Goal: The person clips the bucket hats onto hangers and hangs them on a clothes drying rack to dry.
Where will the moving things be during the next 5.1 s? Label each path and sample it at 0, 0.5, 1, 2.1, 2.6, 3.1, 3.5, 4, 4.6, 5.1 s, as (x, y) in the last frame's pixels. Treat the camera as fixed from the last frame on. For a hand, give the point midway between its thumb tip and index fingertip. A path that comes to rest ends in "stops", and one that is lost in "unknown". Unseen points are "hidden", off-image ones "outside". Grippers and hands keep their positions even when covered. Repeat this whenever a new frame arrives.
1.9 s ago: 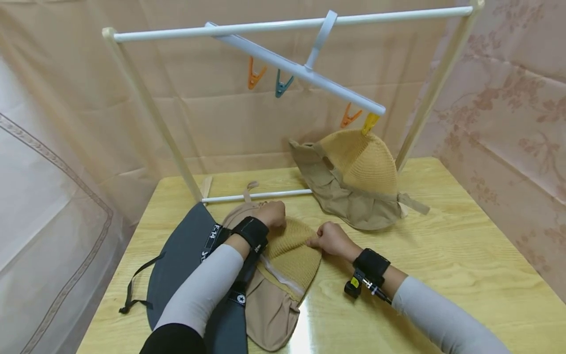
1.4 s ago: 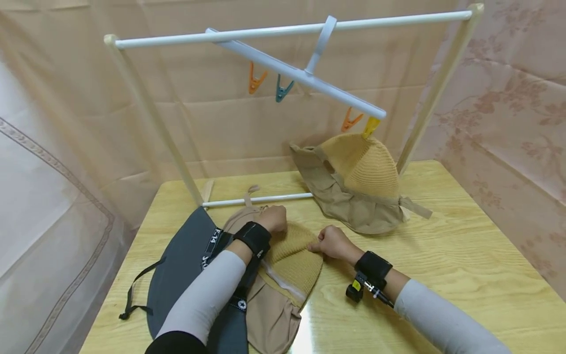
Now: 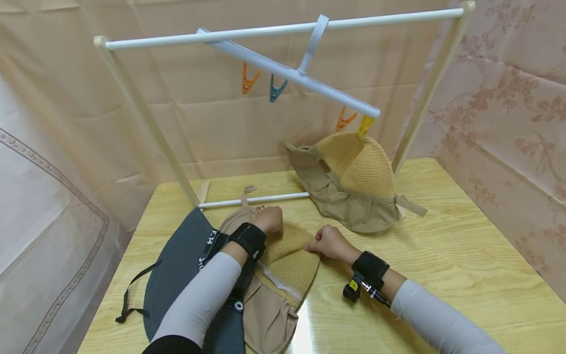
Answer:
straw bucket hat with tan fabric brim: (275, 279) (274, 279) (274, 279) (279, 274) (283, 269) (286, 266) (290, 262) (294, 258) (297, 254) (300, 249)
left hand: (281, 230) (281, 230) (279, 230) (286, 219) (285, 215) (292, 209) (295, 208) (299, 206) (302, 198) (303, 193)
right hand: (314, 248) (314, 248) (313, 248) (317, 237) (317, 229) (314, 224) (315, 219) (316, 214) (318, 209) (319, 204)

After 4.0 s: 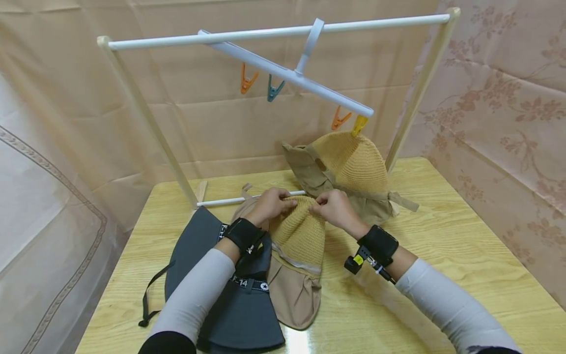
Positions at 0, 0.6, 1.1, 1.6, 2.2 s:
straw bucket hat with tan fabric brim: (292, 254) (295, 250) (297, 245) (300, 240) (301, 233)
left hand: (296, 204) (299, 196) (300, 191) (303, 185) (302, 179)
right hand: (313, 211) (315, 206) (316, 201) (321, 193) (322, 183)

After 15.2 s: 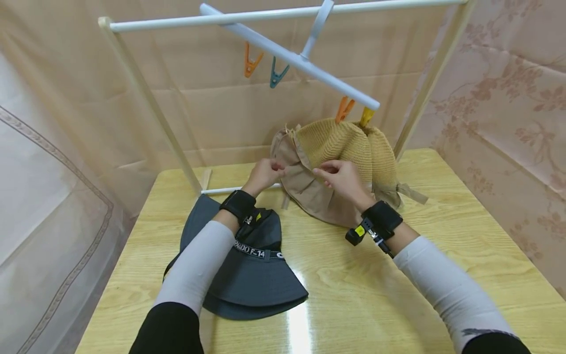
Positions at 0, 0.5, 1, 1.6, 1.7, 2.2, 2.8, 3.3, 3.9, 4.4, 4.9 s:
left hand: (287, 171) (279, 174) (272, 183) (266, 196) (264, 197) (258, 204) (254, 208) (257, 211) (258, 212) (257, 211) (263, 213)
right hand: (317, 169) (309, 178) (299, 192) (290, 205) (290, 206) (285, 214) (279, 222) (274, 231) stops

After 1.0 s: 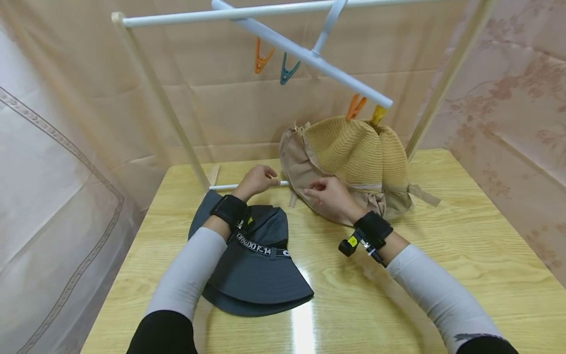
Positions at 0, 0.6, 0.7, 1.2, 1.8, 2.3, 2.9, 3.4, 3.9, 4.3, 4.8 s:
left hand: (279, 181) (273, 194) (272, 195) (266, 201) (261, 205) (264, 208) (265, 210) (264, 209) (270, 211) stops
right hand: (307, 190) (298, 204) (297, 205) (292, 212) (286, 220) (281, 229) (284, 233) (284, 231) stops

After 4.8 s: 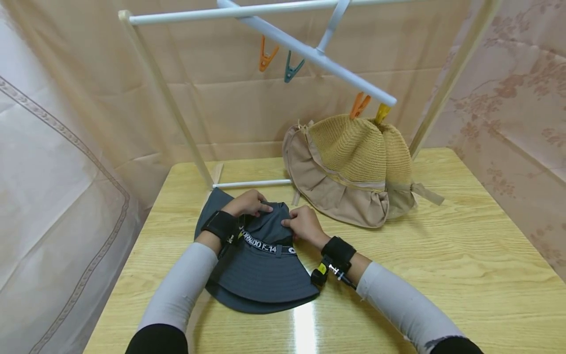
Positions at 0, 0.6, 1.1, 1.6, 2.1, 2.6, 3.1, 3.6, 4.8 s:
dark gray bucket hat with lettered band: (256, 249) (256, 249) (256, 249) (256, 249) (256, 249) (256, 249) (256, 249) (256, 249) (281, 198)
left hand: (271, 210) (272, 206) (275, 202) (275, 194) (278, 182) (277, 179) (279, 171) (279, 164) (278, 152)
right hand: (288, 225) (289, 220) (285, 214) (289, 205) (293, 194) (292, 192) (290, 184) (288, 175) (292, 165)

